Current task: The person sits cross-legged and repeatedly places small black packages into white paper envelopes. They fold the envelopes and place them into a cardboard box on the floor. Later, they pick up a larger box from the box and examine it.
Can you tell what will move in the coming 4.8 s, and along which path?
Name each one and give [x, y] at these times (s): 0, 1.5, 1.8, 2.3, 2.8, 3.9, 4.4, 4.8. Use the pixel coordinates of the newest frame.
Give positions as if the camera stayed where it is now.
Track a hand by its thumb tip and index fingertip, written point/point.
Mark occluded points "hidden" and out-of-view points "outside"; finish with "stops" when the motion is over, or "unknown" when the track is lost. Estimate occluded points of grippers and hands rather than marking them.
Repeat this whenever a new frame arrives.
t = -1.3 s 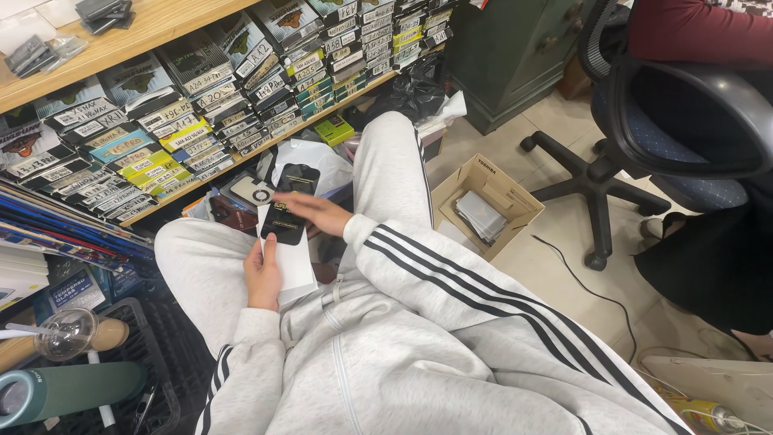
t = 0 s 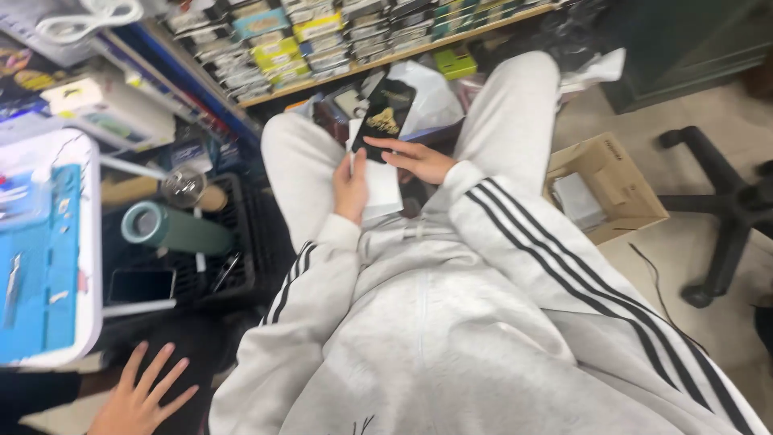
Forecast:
black screen protector with gold logo: [383, 117] [401, 128] [400, 123] [402, 123] [412, 118] [420, 102] [412, 111] [410, 114]
white paper sleeve: [379, 187] [386, 184] [386, 183] [387, 184] [392, 181] stops
left hand: [363, 149]/[367, 145] [376, 152]/[386, 154] [375, 152]/[384, 150] [376, 153]/[385, 149] [371, 149]/[385, 166] [383, 155]/[394, 160] stops
right hand: [379, 154]/[366, 140] [409, 114]/[415, 86] [383, 153]/[370, 143] [424, 106]/[422, 105] [415, 113]/[415, 111] [439, 94]/[432, 92] [428, 100]/[422, 104] [426, 102]/[420, 106]

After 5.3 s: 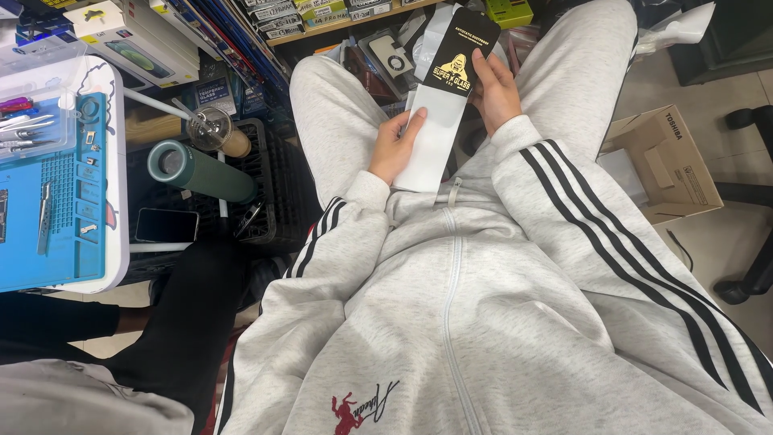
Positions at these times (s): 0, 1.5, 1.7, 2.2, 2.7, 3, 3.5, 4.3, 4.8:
black screen protector with gold logo: [455, 65] [449, 73] [447, 75] [445, 75] [447, 73] [443, 73] [442, 76] stops
right hand: [475, 51]/[470, 63] [462, 62]/[453, 58] [460, 63]/[450, 64] [455, 67]/[443, 64] [469, 61]/[468, 41] [465, 65]/[463, 50] [463, 68]/[460, 59] [462, 68]/[457, 66] [457, 72]/[452, 72]

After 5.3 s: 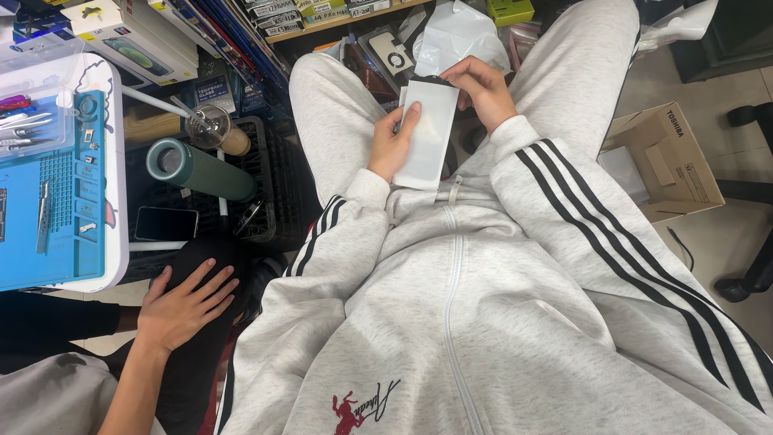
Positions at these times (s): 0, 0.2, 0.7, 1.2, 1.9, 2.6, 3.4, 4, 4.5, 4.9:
white paper sleeve: [426, 135] [424, 135] [448, 109] [573, 16] [602, 168] [629, 175] [646, 173] [677, 171] hidden hidden
white paper sleeve: hidden hidden [411, 146] [424, 134] [427, 134] [434, 139] [458, 130] [419, 90] [429, 95] [439, 100]
left hand: [417, 105]/[426, 118] [414, 103]/[421, 120] [402, 98]/[420, 108] [411, 102]/[434, 108] [419, 104]/[439, 108] [429, 110]/[447, 115] [460, 112]/[447, 69] [422, 70]/[410, 49] [433, 92]/[421, 89] [434, 95]/[429, 100]
right hand: [450, 74]/[444, 80] [445, 83]/[441, 88] [459, 62]/[462, 58] [668, 13]/[674, 12] [627, 180]/[631, 184] [645, 182]/[646, 196] [698, 69]/[696, 64] [462, 47]/[460, 29] [467, 56]/[461, 52] [461, 58]/[460, 59]

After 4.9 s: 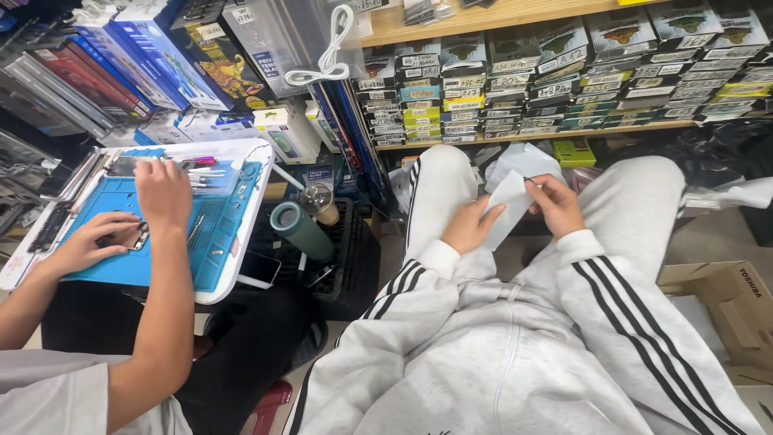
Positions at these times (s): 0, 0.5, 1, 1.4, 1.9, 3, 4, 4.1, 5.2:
white paper sleeve: [504, 210] [499, 215] [499, 211] [491, 218] [483, 216] [483, 218] [480, 210] [478, 209] [488, 221]
black screen protector with gold logo: [529, 181] [538, 171] [581, 164] [526, 180] [511, 177] [515, 180] [502, 171] [501, 167] [518, 186]
left hand: [501, 206]/[495, 208] [498, 209]/[496, 210] [495, 203]/[493, 200] [495, 198]/[496, 198] [485, 193]/[489, 198] [486, 198]/[490, 201] [478, 192]/[480, 189] [475, 191]/[477, 189] [489, 199]/[497, 198]
right hand: [526, 183]/[525, 183] [544, 171]/[544, 178] [604, 160]/[593, 171] [547, 172]/[545, 174] [501, 198]/[489, 180] [497, 206]/[487, 181] [504, 201]/[497, 181] [495, 213]/[482, 198] [527, 179]/[549, 154]

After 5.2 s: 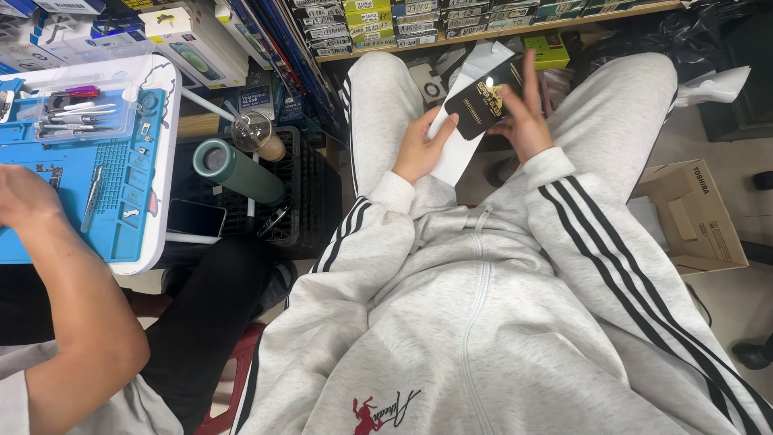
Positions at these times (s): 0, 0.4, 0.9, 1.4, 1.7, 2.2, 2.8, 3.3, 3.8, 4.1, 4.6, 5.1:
white paper sleeve: [455, 143] [454, 141] [449, 139] [448, 135] [448, 138] [442, 131] [446, 137] stops
black screen protector with gold logo: [489, 97] [491, 91] [486, 89] [478, 84] [479, 85] [469, 73] [481, 84] [488, 91] [491, 98] [489, 93] [483, 86] [483, 89]
left hand: [455, 116]/[464, 114] [455, 114]/[460, 113] [450, 114]/[456, 117] [445, 108]/[451, 106] [453, 105]/[456, 109] [439, 102]/[442, 103] [445, 110]/[451, 106] [452, 114]/[459, 113] [453, 116]/[461, 111] [451, 115]/[456, 120] [448, 111]/[454, 107] [448, 111]/[455, 110]
right hand: [500, 87]/[525, 51] [477, 108]/[463, 87] [465, 128]/[449, 101] [475, 111]/[466, 86] [507, 82]/[508, 57] [467, 126]/[449, 116] [465, 130]/[449, 101] [485, 101]/[494, 64] [507, 86]/[524, 53] [463, 130]/[448, 103] [472, 114]/[467, 84] [504, 87]/[519, 58]

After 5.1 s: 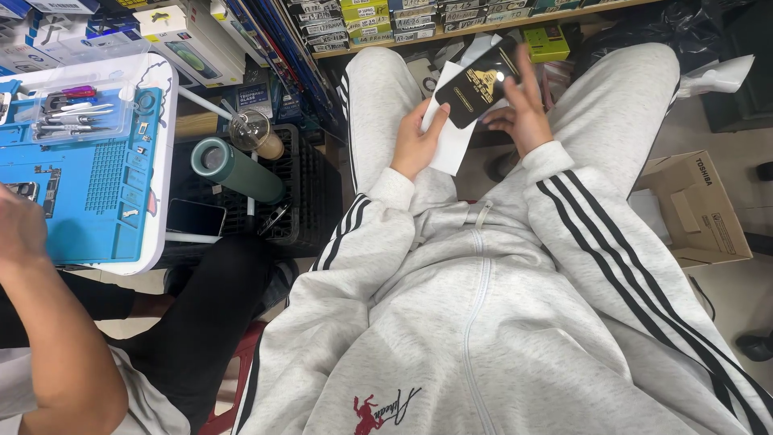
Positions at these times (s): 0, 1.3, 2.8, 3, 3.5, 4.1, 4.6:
black screen protector with gold logo: [481, 82] [482, 83] [484, 83] [485, 83] [473, 76] [468, 72] [478, 80]
right hand: [503, 80]/[517, 50] [522, 66]/[527, 41] [472, 109]/[457, 85] [484, 95]/[471, 74] [464, 118]/[447, 100] [464, 117]/[449, 97] [513, 74]/[517, 48]

